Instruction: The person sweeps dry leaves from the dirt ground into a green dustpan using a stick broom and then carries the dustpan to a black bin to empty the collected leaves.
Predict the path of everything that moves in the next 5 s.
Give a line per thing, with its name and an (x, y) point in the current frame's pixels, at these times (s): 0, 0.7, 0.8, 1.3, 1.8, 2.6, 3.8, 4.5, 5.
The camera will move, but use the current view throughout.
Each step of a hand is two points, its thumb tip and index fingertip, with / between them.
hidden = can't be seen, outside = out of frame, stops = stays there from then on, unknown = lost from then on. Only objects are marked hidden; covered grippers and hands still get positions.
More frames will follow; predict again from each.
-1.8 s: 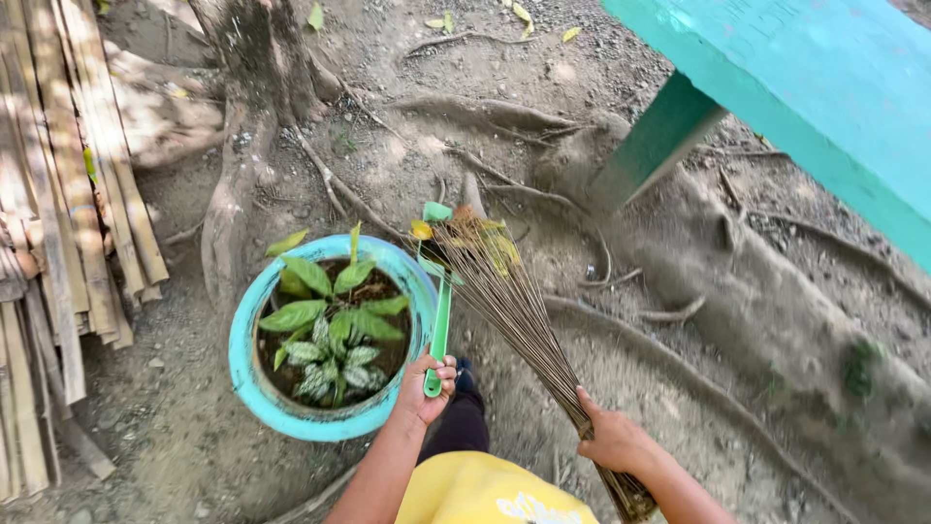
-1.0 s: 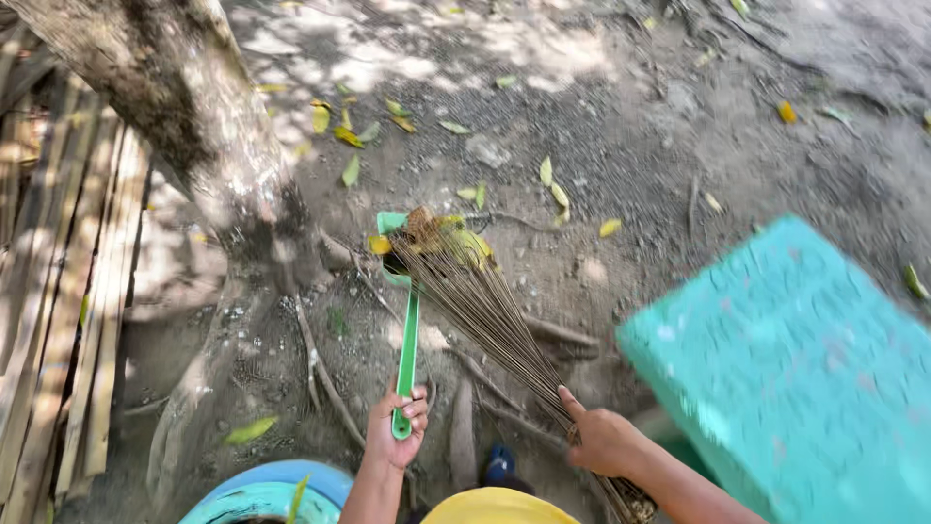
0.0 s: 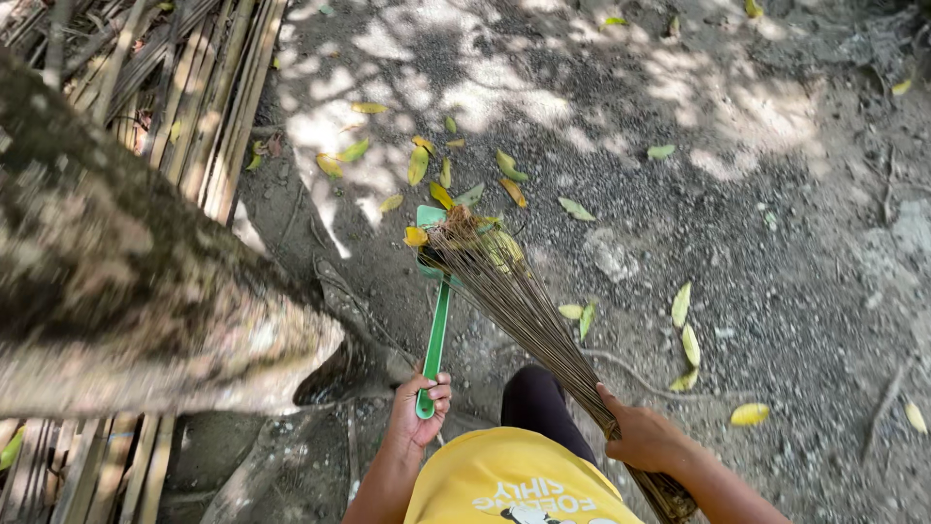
green long-handled dustpan: (439, 277) (406, 101) (399, 89) outside outside outside outside outside outside
brown stick broom: (538, 327) (495, 106) (484, 88) outside outside outside outside outside outside
bunch of dry leaves: (468, 237) (421, 77) (412, 67) outside outside outside outside outside hidden
left hand: (430, 382)/(434, 357) (414, 173)/(420, 168) (406, 153)/(410, 150) (376, 30)/(381, 27) outside outside outside outside outside
right hand: (615, 450)/(606, 380) (567, 144)/(550, 122) (554, 119)/(537, 98) (501, 14)/(495, 0) outside outside outside outside outside

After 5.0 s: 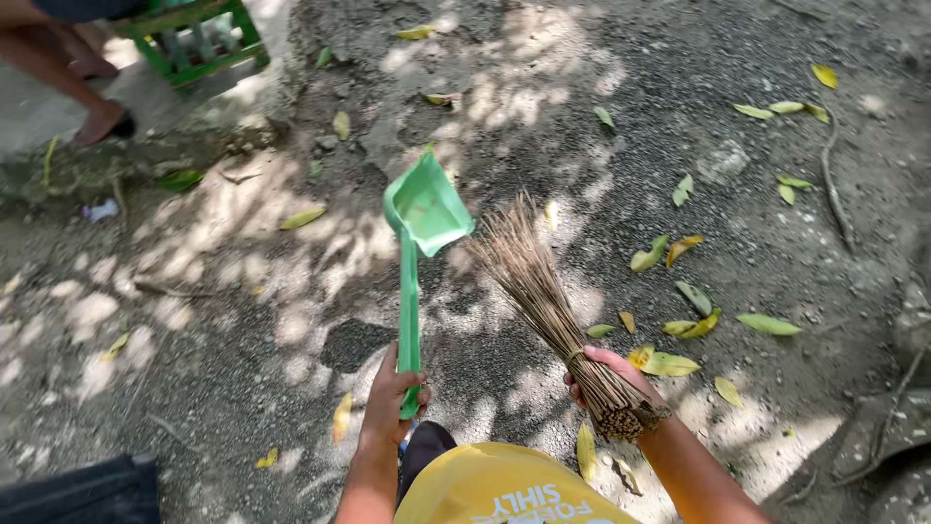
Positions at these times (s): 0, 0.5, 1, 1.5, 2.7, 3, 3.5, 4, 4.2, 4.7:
green long-handled dustpan: (417, 240) (523, 249) (582, 216) (731, 133) outside outside outside outside outside outside
brown stick broom: (550, 313) (760, 182) outside outside outside outside outside outside outside outside
left hand: (419, 372)/(403, 333) (541, 262)/(548, 268) (615, 238)/(625, 247) (754, 165)/(763, 171) outside outside outside outside outside outside
right hand: (588, 346)/(576, 360) (640, 238)/(651, 243) (713, 214)/(755, 209) (863, 121)/(920, 104) outside outside outside outside outside outside

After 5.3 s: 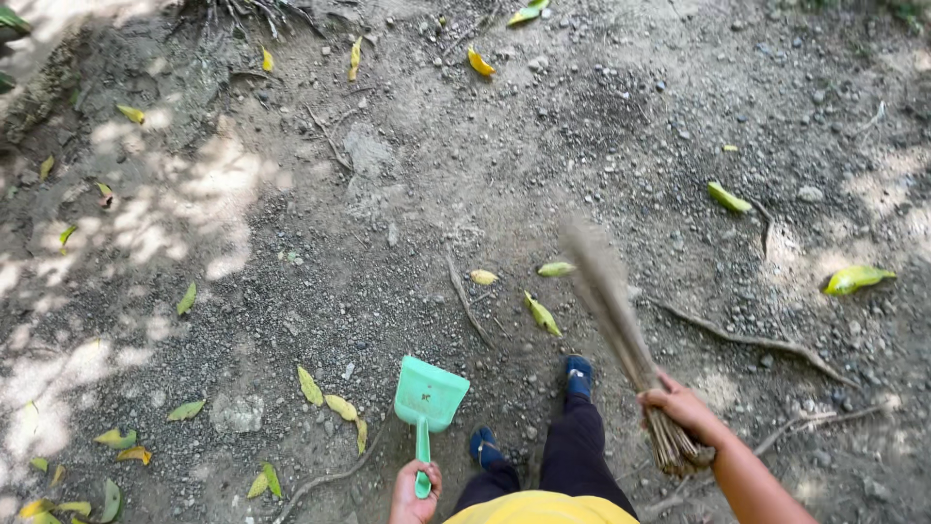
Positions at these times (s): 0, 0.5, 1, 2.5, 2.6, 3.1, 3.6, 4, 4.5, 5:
green long-handled dustpan: (428, 408) (481, 390) (557, 385) (639, 333) (634, 347) (623, 396) (597, 323) (603, 239) (585, 199) (588, 145)
brown stick broom: (628, 349) (561, 349) (813, 306) (739, 237) (762, 214) (662, 263) (730, 132) (758, 128) (681, 83) outside
narrow yellow-green leaf: (541, 313) (531, 314) (474, 386) stops
broad green leaf: (858, 278) (858, 278) (858, 278) (552, 207) (479, 216) (325, 239) stops
left hand: (428, 453)/(433, 453) (489, 457)/(498, 453) (568, 454)/(575, 450) (676, 398)/(679, 393) (674, 407)/(676, 402) (653, 440)/(657, 432) (639, 366)/(641, 364) (639, 279)/(640, 278) (631, 246)/(633, 244) (611, 165)/(615, 166)
right hand: (634, 398)/(642, 371) (589, 361)/(588, 363) (802, 349)/(806, 336) (818, 255)/(795, 251) (834, 246)/(803, 233) (671, 295)/(683, 306) (772, 180)/(759, 165) (779, 146)/(777, 162) (687, 109)/(685, 119) outside

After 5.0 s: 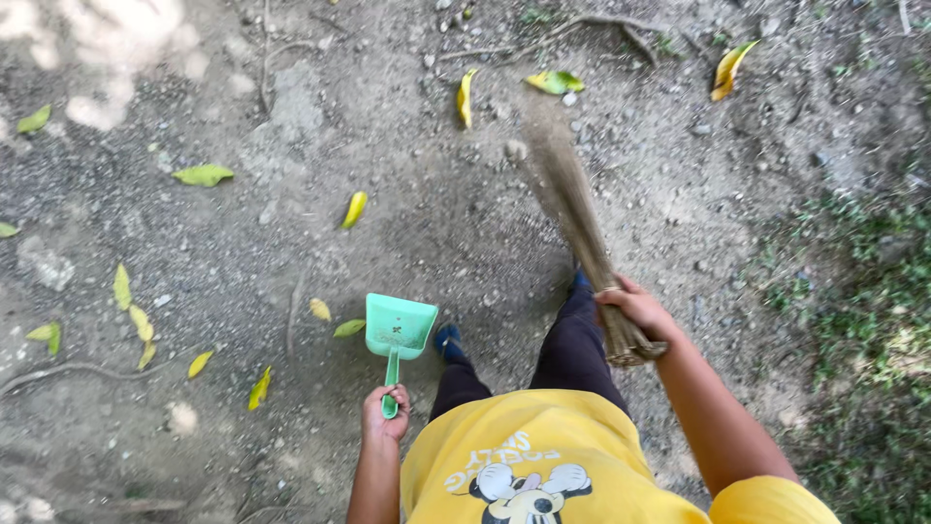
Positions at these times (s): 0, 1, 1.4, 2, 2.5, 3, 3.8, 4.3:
green long-handled dustpan: (399, 338) (463, 242) (459, 310) (432, 358) (389, 389) (378, 403) (406, 408) (372, 401)
brown stick broom: (585, 240) (736, 52) (612, 127) (460, 135) (378, 196) (331, 189) (292, 280) (268, 289)
orange-yellow leaf: (730, 68) (730, 68) (459, 148) (342, 183) (318, 219) (106, 237) stops
long curled yellow leaf: (465, 98) (465, 98) (465, 98) (325, 109) (261, 134) (200, 158) stops
green leaf with yellow tip: (554, 82) (554, 82) (498, 83) (415, 146) hidden hidden hidden hidden
left hand: (392, 378)/(398, 378) (501, 335)/(498, 327) (500, 373)/(504, 365) (471, 402)/(475, 392) (465, 415)/(463, 412) (441, 405)/(443, 397) (453, 398)/(453, 389) (413, 393)/(413, 385)
right hand: (603, 297)/(607, 274) (719, 130)/(721, 124) (673, 156)/(655, 144) (521, 155)/(515, 156) (409, 183)/(412, 195) (324, 170)/(318, 179) (285, 257)/(305, 250) (254, 270)/(279, 262)

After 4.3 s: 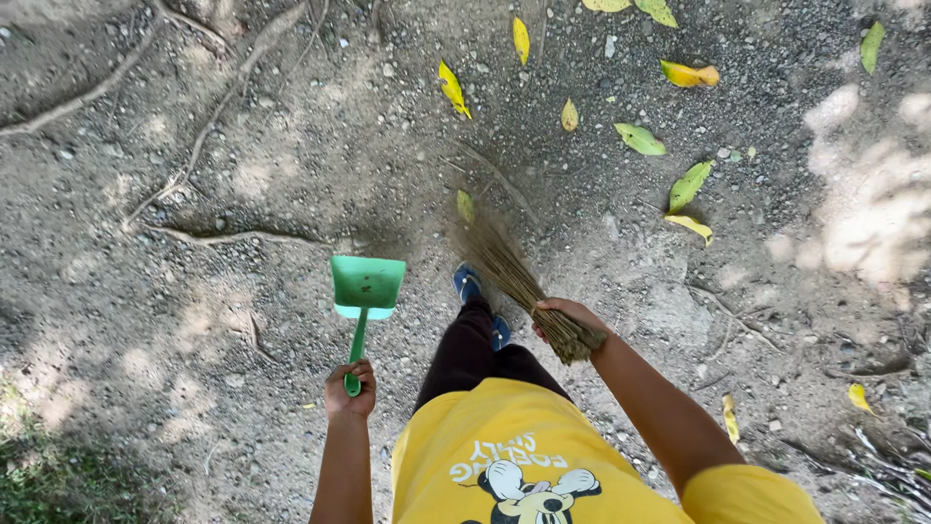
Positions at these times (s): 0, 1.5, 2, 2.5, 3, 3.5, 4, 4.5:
green long-handled dustpan: (365, 300) (428, 205) (386, 281) (428, 264) (486, 230) (535, 183) (528, 136) (536, 34)
brown stick broom: (521, 284) (691, 61) (552, 205) (551, 222) (728, 185) (808, 281) (848, 135) outside
left hand: (349, 359)/(357, 354) (424, 290)/(432, 282) (391, 333)/(399, 323) (407, 333)/(419, 323) (478, 306)/(485, 301) (523, 255)/(527, 253) (524, 183)/(528, 185) (527, 120)/(526, 118)
right hand: (543, 300)/(538, 303) (675, 132)/(688, 107) (563, 240)/(560, 244) (566, 264)/(571, 246) (741, 213)/(735, 213) (833, 259)/(812, 256) (777, 122)/(757, 135) (778, 34)/(774, 44)

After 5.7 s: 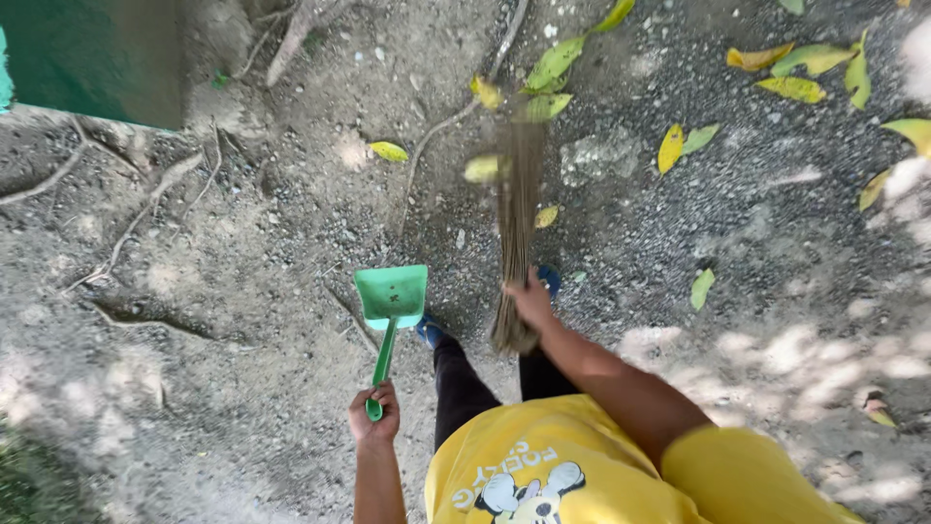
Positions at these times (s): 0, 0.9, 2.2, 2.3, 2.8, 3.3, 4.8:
green long-handled dustpan: (391, 310) (391, 246) (351, 204) (358, 189) (413, 111) (461, 83) (479, 45)
brown stick broom: (518, 233) (560, 216) (481, 145) (556, 134) (624, 85) (507, 15) outside
left hand: (371, 386)/(383, 374) (367, 315)/(377, 309) (333, 260)/(341, 259) (335, 251)/(340, 251) (382, 189)/(391, 190) (426, 156)/(434, 158) (446, 128)/(454, 131)
right hand: (502, 292)/(507, 283) (580, 249)/(579, 246) (491, 162)/(490, 174) (544, 149)/(541, 158) (634, 101)/(623, 115) (542, 55)/(532, 78) (664, 19)/(667, 20)

